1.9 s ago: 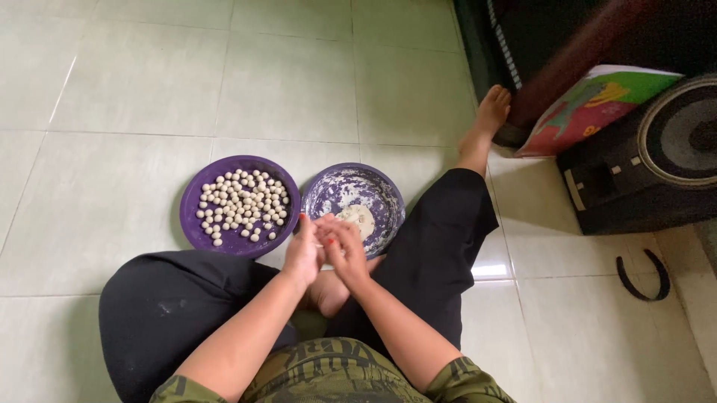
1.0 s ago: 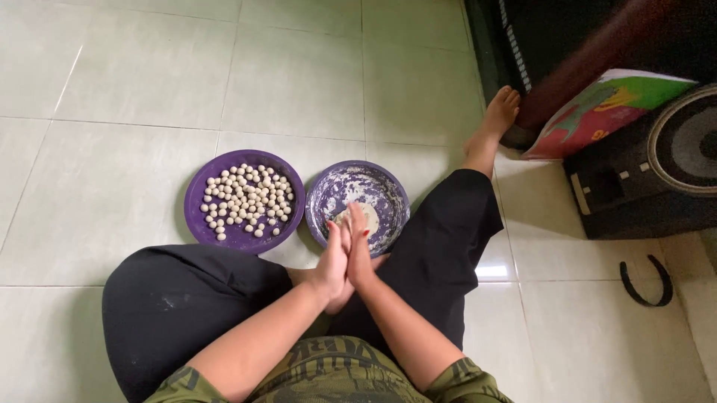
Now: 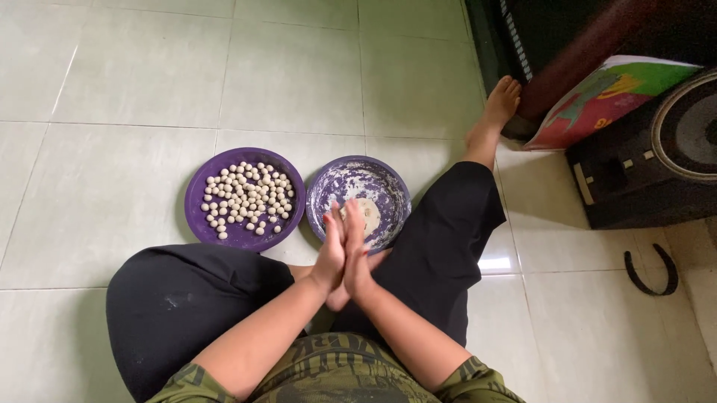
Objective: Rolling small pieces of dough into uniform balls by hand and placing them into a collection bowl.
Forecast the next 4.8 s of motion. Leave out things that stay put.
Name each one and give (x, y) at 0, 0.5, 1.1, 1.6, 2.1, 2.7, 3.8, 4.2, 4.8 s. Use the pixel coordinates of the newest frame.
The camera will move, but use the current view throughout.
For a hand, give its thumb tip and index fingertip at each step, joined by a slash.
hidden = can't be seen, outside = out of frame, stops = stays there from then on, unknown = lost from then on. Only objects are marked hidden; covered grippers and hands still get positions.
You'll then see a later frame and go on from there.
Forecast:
rolled dough strip: hidden hidden hidden hidden hidden (343, 226) (314, 242) (302, 269) (303, 265)
left hand: (326, 214)/(336, 202) (321, 202)/(328, 187) (322, 218)/(333, 203) (320, 218)/(334, 204) (311, 210)/(329, 200) (282, 212)/(287, 209) (309, 232)/(311, 233) (321, 245)/(320, 250) (323, 240)/(321, 248)

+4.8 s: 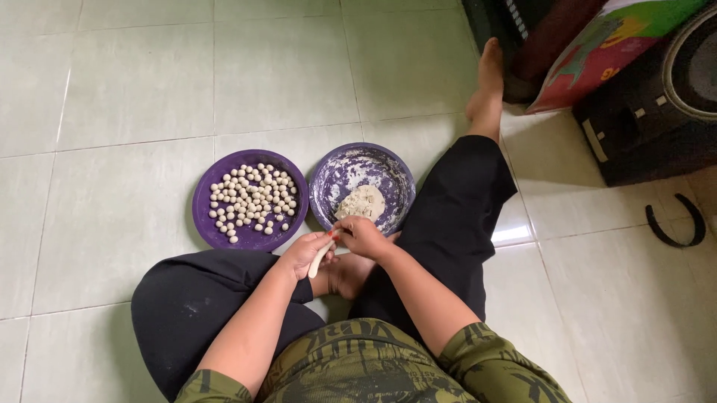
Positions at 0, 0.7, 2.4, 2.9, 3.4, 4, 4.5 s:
rolled dough strip: (318, 257) hidden (374, 234) stops
left hand: (334, 231)/(334, 239) (360, 202)/(361, 196) (329, 244)/(322, 209) (318, 230)/(327, 201) (330, 235)/(340, 202) (303, 220)/(316, 190) (320, 223)/(331, 192)
right hand: (336, 236)/(334, 232) (378, 192)/(378, 190) (345, 255)/(328, 219) (350, 248)/(334, 210) (355, 252)/(338, 212) (337, 262)/(323, 218) (343, 261)/(329, 216)

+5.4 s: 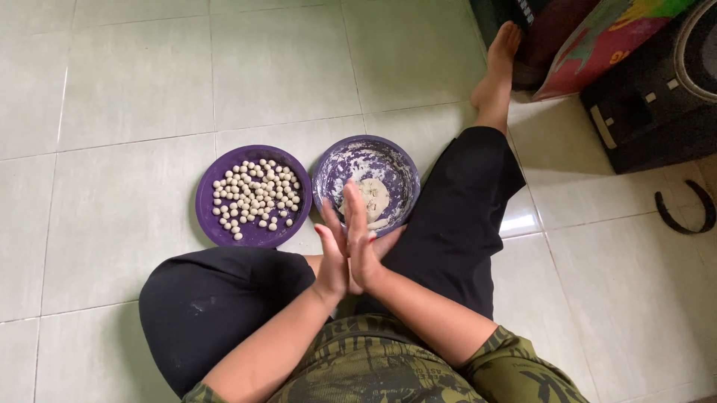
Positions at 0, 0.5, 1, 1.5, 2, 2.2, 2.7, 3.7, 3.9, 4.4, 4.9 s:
rolled dough strip: (379, 225) (379, 225) (379, 225) (368, 230) (359, 228) (352, 229) (320, 250) (316, 250) (317, 242) hidden hidden
left hand: (323, 219)/(332, 192) (322, 222)/(323, 200) (264, 200)/(272, 197) (314, 218)/(317, 217) (322, 219)/(325, 219) (329, 222)/(330, 220) (346, 237)/(351, 240) (336, 228)/(337, 233) (343, 221)/(347, 224) (377, 195)/(364, 189) (333, 178)/(355, 172)
right hand: (337, 257)/(323, 209) (325, 262)/(313, 212) (385, 230)/(399, 212) (381, 233)/(393, 225) (378, 235)/(384, 228) (370, 235)/(372, 228) (348, 242)/(346, 238) (342, 233)/(339, 227) (356, 212)/(353, 209) (393, 182)/(391, 177) (348, 206)/(348, 203)

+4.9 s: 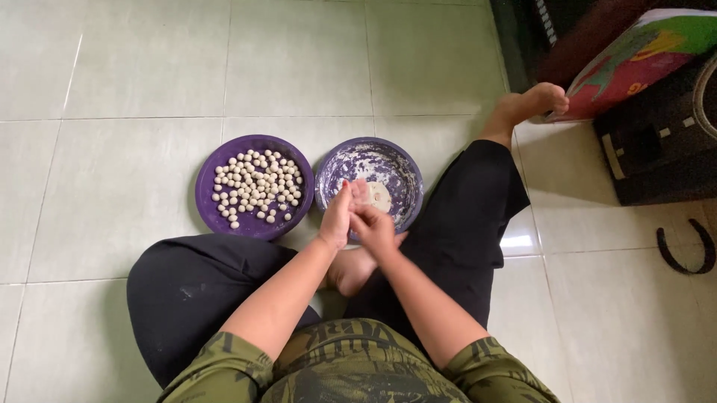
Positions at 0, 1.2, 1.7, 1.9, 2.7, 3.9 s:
left hand: (341, 180)/(362, 177) (334, 216)/(352, 210) (328, 208)/(344, 201) (330, 215)/(346, 207) (323, 212)/(336, 198) (318, 202)/(327, 177)
right hand: (352, 210)/(352, 207) (373, 224)/(356, 180) (376, 234)/(357, 189) (385, 217)/(367, 180) (378, 224)/(365, 188) (385, 229)/(374, 180)

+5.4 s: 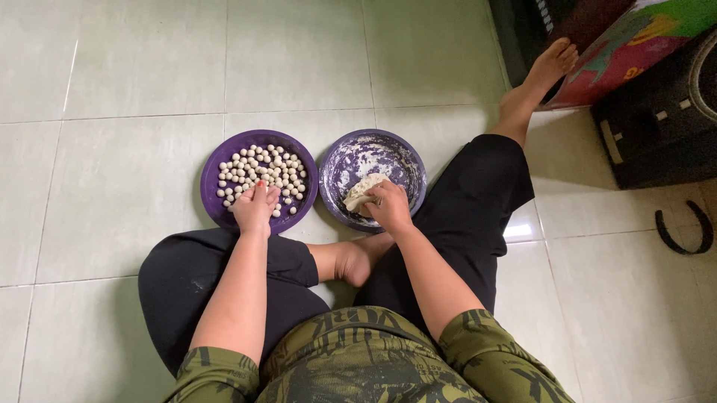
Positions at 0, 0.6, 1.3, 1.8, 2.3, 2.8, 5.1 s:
rolled dough strip: (357, 201) (334, 220) (329, 239) (328, 240) (330, 227) hidden hidden
left hand: (260, 181)/(263, 181) (325, 206)/(324, 195) (341, 229)/(337, 236) (339, 227)/(337, 230) (337, 213)/(339, 215) (368, 195)/(370, 188) (303, 209)/(319, 174)
right hand: (366, 204)/(367, 195) (344, 224)/(341, 214) (341, 237)/(339, 227) (338, 235)/(338, 225) (353, 209)/(352, 205) (399, 177)/(397, 173) (360, 225)/(346, 186)

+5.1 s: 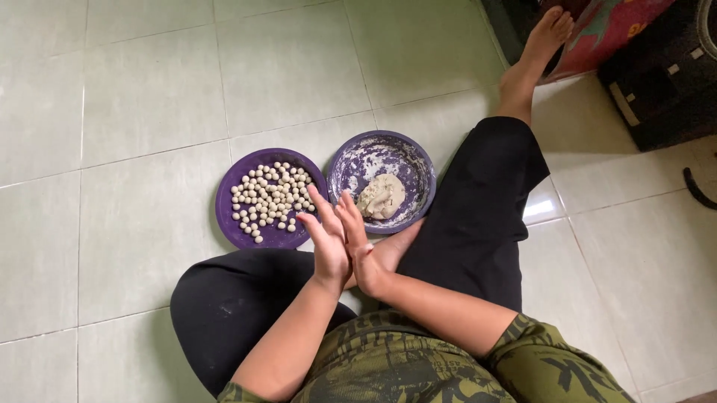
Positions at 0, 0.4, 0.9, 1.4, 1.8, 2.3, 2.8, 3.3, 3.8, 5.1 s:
left hand: (301, 219)/(313, 183) (302, 214)/(316, 178) (303, 217)/(317, 190) (320, 220)/(335, 201) (319, 221)/(336, 209) (330, 224)/(348, 218) (339, 225)/(357, 225) (336, 219)/(355, 224) (310, 205)/(328, 210) (315, 212)/(345, 202)
right hand: (359, 227)/(342, 190) (377, 233)/(349, 190) (376, 233)/(353, 184) (379, 212)/(364, 174) (381, 217)/(361, 179) (384, 214)/(368, 175) (393, 210)/(372, 169) (374, 231)/(357, 176) (357, 214)/(349, 193) (357, 203)/(346, 201)

